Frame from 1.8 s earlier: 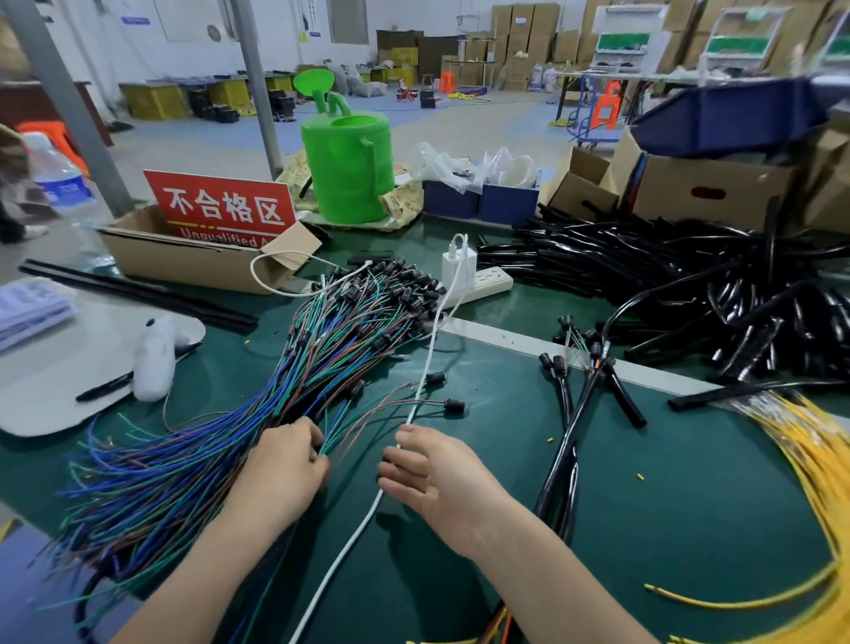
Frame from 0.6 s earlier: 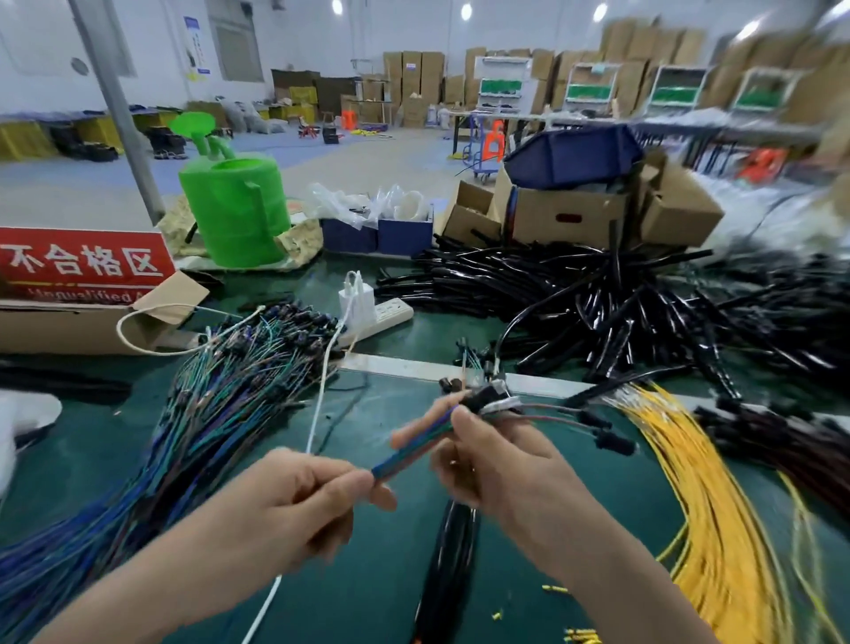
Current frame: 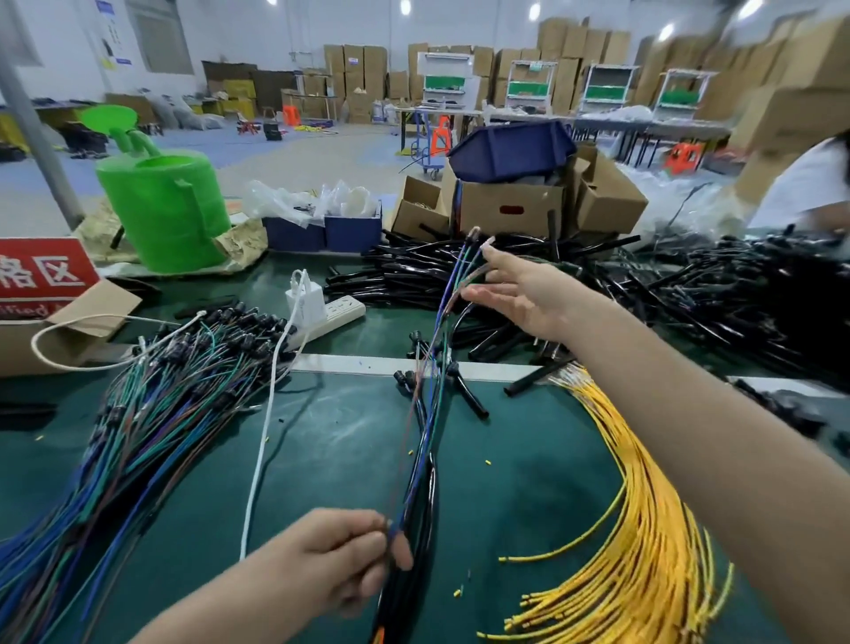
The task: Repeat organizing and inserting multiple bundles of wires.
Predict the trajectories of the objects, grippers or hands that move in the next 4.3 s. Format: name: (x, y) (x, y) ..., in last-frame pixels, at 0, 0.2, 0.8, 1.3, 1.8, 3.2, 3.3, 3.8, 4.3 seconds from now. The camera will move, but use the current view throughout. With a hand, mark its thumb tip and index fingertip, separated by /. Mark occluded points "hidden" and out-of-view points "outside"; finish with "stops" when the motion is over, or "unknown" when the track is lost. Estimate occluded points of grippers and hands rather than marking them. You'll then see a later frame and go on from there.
blue, green and brown wire set: (425, 418) (461, 445) (451, 469) (461, 448) (432, 445) (442, 446) stops
yellow wire: (604, 518) (604, 518) (580, 479) (515, 445) (499, 435) (506, 438) (503, 439) (512, 441) (521, 441)
red and black wire pair: hidden hidden hidden hidden (819, 465) (472, 348) (483, 416) (479, 428) (508, 423)
left hand: (396, 548)/(404, 578) (441, 503)/(458, 527) (439, 504)/(447, 536) (442, 518)/(461, 544) (423, 498)/(434, 503) (438, 511)/(438, 515) (432, 509)/(440, 515) (428, 506)/(455, 509) (427, 510)/(438, 515)
right hand: (484, 249)/(481, 270) (538, 382)/(548, 392) (488, 511)/(499, 512) (437, 508)/(431, 490) (720, 422)/(707, 416) (615, 235)/(584, 252) (537, 299)/(516, 319) (556, 342)/(542, 354) (627, 378)/(659, 414)

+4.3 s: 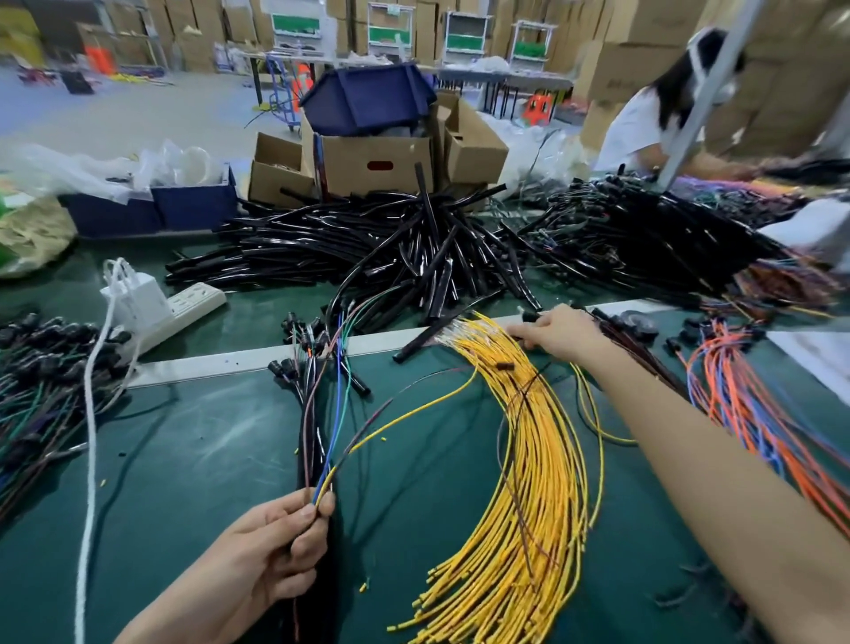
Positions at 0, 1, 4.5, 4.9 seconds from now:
red and black wire pair: (392, 398) (401, 392) (391, 404) (378, 412)
orange and blue wire pair: hidden (731, 419) (418, 376) (357, 448)
left hand: (320, 511)/(334, 512) (321, 502)/(362, 486) (332, 505)/(334, 510) (324, 509)/(339, 511)
right hand: (505, 325)/(535, 353) (696, 322)/(699, 323) (576, 117)/(559, 131) (444, 324)/(431, 336)

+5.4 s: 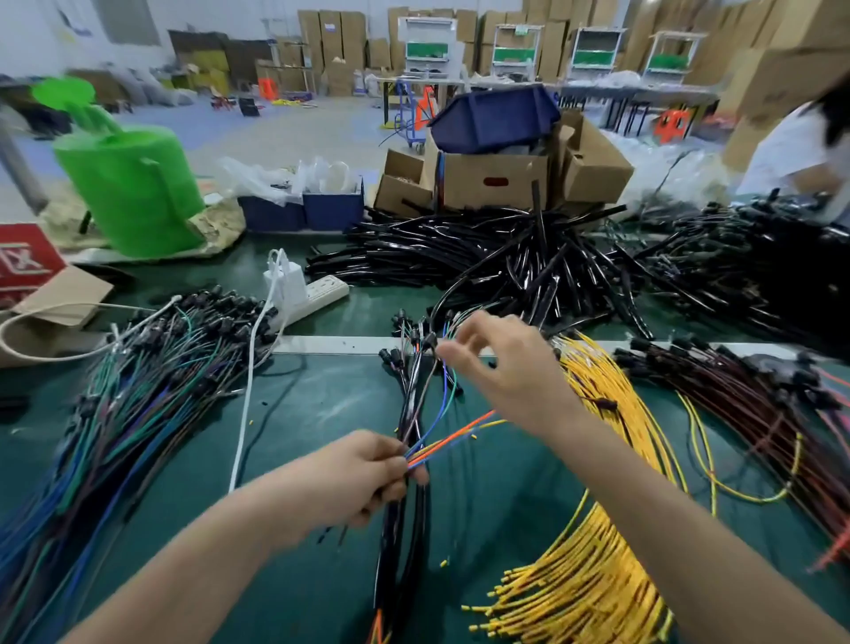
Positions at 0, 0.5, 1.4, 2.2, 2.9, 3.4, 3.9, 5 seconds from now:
blue, green and brown wire set: (436, 418) (491, 411) (481, 412) (483, 421) (476, 407) (476, 402) (486, 395) (510, 394)
yellow wire: (489, 424) (540, 428) (540, 424) (534, 424) (536, 415) (538, 411) (551, 404) (558, 398)
red and black wire pair: (531, 409) (557, 416) (549, 415) (542, 416) (544, 410) (550, 403) (559, 402) (578, 397)
orange and blue wire pair: (458, 434) (544, 437) (548, 444) (551, 466) (553, 446) (555, 445) (572, 441) (608, 456)
black plastic sleeve: (564, 328) (564, 328) (564, 328) (564, 328) (564, 328) (564, 328) (564, 328) (522, 305)
left hand: (406, 459)/(423, 479) (365, 415)/(376, 427) (383, 451)/(392, 425) (406, 453)/(415, 450) (396, 444)/(427, 426) (426, 442)/(439, 411) (448, 421)/(455, 414) (497, 304)/(491, 298)
right hand: (437, 346)/(456, 354) (426, 436)/(414, 415) (430, 456)/(424, 459) (413, 470)/(408, 460) (439, 458)/(441, 462) (433, 452)/(447, 463) (446, 436)/(455, 441) (480, 427)/(486, 434)

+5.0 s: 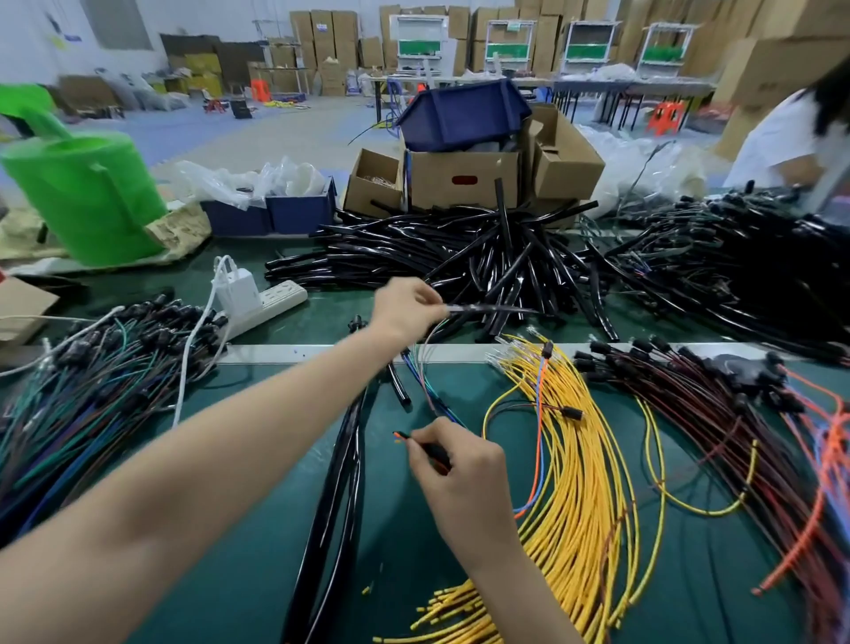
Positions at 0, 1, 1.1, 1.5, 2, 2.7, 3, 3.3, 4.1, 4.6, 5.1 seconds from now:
blue, green and brown wire set: (441, 406) (406, 411) (406, 412) (403, 409) (407, 412) (410, 413) (410, 413) (410, 412) (409, 426) (411, 429) (413, 420)
yellow wire: (491, 409) (471, 406) (471, 407) (468, 406) (470, 408) (471, 409) (469, 414) (468, 413) (465, 421) (473, 423) (479, 421)
red and black wire pair: (511, 408) (483, 410) (483, 411) (481, 409) (482, 408) (483, 408) (483, 406) (483, 406) (477, 412) stops
orange and blue wire pair: (539, 471) (508, 416) (507, 418) (503, 423) (504, 431) (502, 440) (503, 446) (501, 453) (494, 451) (497, 459) (498, 460)
black plastic sleeve: (471, 308) (206, 510) (206, 511) (205, 528) (199, 527) (195, 521) (186, 540) (189, 554) (193, 522) (195, 524) (186, 543)
left hand: (446, 308)/(440, 302) (368, 472)/(372, 462) (372, 469)/(376, 457) (374, 461)/(379, 447) (369, 473)/(379, 455) (360, 487)/(377, 466) (361, 484)/(376, 466) (364, 486)/(380, 468) (352, 520)/(380, 507) (345, 520)/(368, 518) (350, 492)/(374, 488)
right hand: (408, 442)/(413, 450) (399, 449)/(388, 441) (398, 451)/(384, 437) (395, 447)/(382, 438) (397, 459)/(383, 456) (393, 463)/(379, 457) (388, 462)/(375, 456) (384, 466)/(370, 462) (369, 499)/(362, 487) (359, 507)/(355, 489) (365, 475)/(363, 465)

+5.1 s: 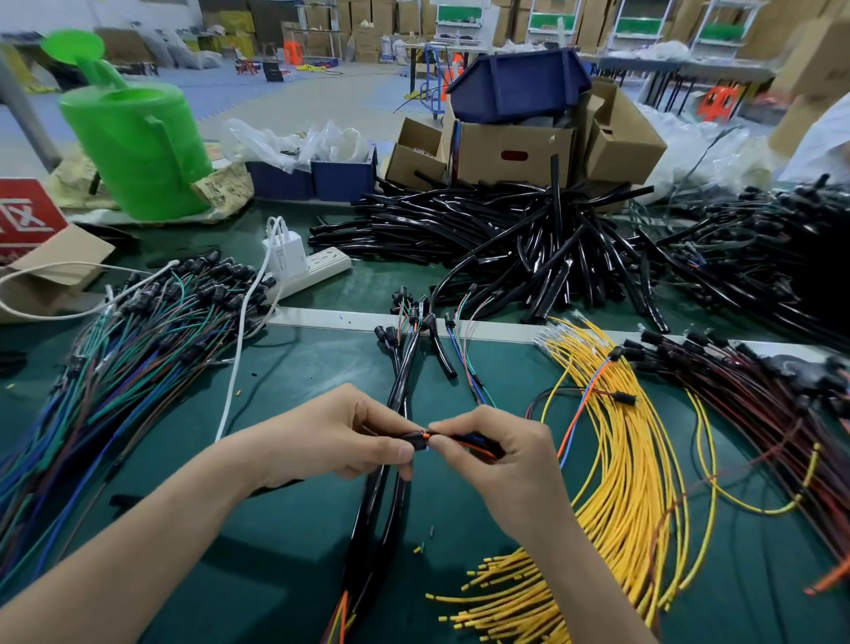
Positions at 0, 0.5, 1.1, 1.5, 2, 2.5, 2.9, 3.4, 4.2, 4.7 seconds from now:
blue, green and brown wire set: (479, 392) (474, 385) (474, 386) (474, 383) (477, 384) (482, 391) (480, 385) (498, 425) (412, 365) (403, 325)
yellow wire: (549, 398) (547, 398) (547, 399) (548, 399) (549, 398) (544, 398) (542, 409) (535, 425) (518, 383) (498, 371)
red and black wire pair: (545, 393) (543, 393) (540, 391) (540, 389) (541, 391) (542, 394) (534, 401) (527, 428) (412, 371) hidden
orange and blue wire pair: (567, 438) (566, 433) (562, 428) (560, 428) (562, 427) (564, 436) (560, 446) (554, 464) (415, 364) (440, 308)
black plastic sleeve: (272, 486) (270, 507) (273, 520) (275, 516) (275, 513) (258, 476) (230, 481) (242, 541) (227, 472) (210, 499)
left hand: (414, 456)/(437, 454) (421, 447)/(438, 436) (429, 440)/(449, 415) (423, 440)/(443, 414) (429, 428)/(443, 426) (430, 468)/(440, 446) (437, 474)/(453, 453) (427, 487)/(432, 494) (378, 371)/(371, 410) (368, 341)/(362, 392)
right hand: (429, 440)/(428, 431) (443, 425)/(448, 427) (440, 427)/(448, 439) (442, 419)/(450, 434) (436, 431)/(444, 439) (436, 452)/(445, 460) (446, 453)/(443, 441) (428, 471)/(421, 418) (427, 303)/(418, 357) (344, 290)/(366, 320)

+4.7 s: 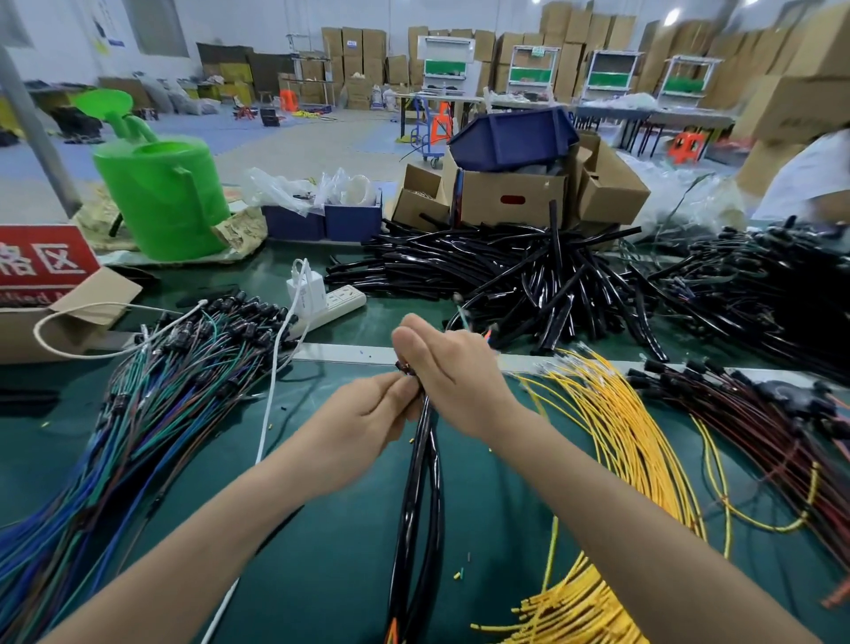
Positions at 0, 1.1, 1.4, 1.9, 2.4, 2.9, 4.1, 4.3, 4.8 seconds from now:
blue, green and brown wire set: (445, 359) (393, 409) (399, 417) (453, 383) (451, 396) (463, 450) (446, 330) (436, 346) (436, 346)
yellow wire: (534, 398) (397, 397) (404, 412) (452, 383) (452, 393) hidden hidden hidden hidden
red and black wire pair: hidden (393, 419) (403, 424) (452, 390) (452, 402) hidden hidden hidden hidden
orange and blue wire pair: (478, 343) (380, 404) (398, 420) (452, 387) (453, 397) hidden (361, 587) (353, 614) hidden
black plastic sleeve: (276, 524) (225, 518) (255, 524) (255, 528) (280, 540) (295, 525) (405, 462) (391, 488) (391, 488)
left hand: (412, 374)/(409, 421) (337, 409)/(330, 457) (373, 417)/(362, 464) (405, 409)/(392, 460) (412, 443)/(391, 459) (445, 472)/(433, 499) (370, 602)/(377, 572) (324, 579)/(324, 553) (137, 418)/(118, 391)
right hand: (397, 329)/(407, 354) (574, 375)/(582, 373) (397, 465)/(396, 384) (409, 423)/(432, 412) (448, 390)/(464, 380) (446, 499)/(446, 437) (467, 369)/(430, 345) (443, 399)/(417, 382) (402, 438)/(382, 423)

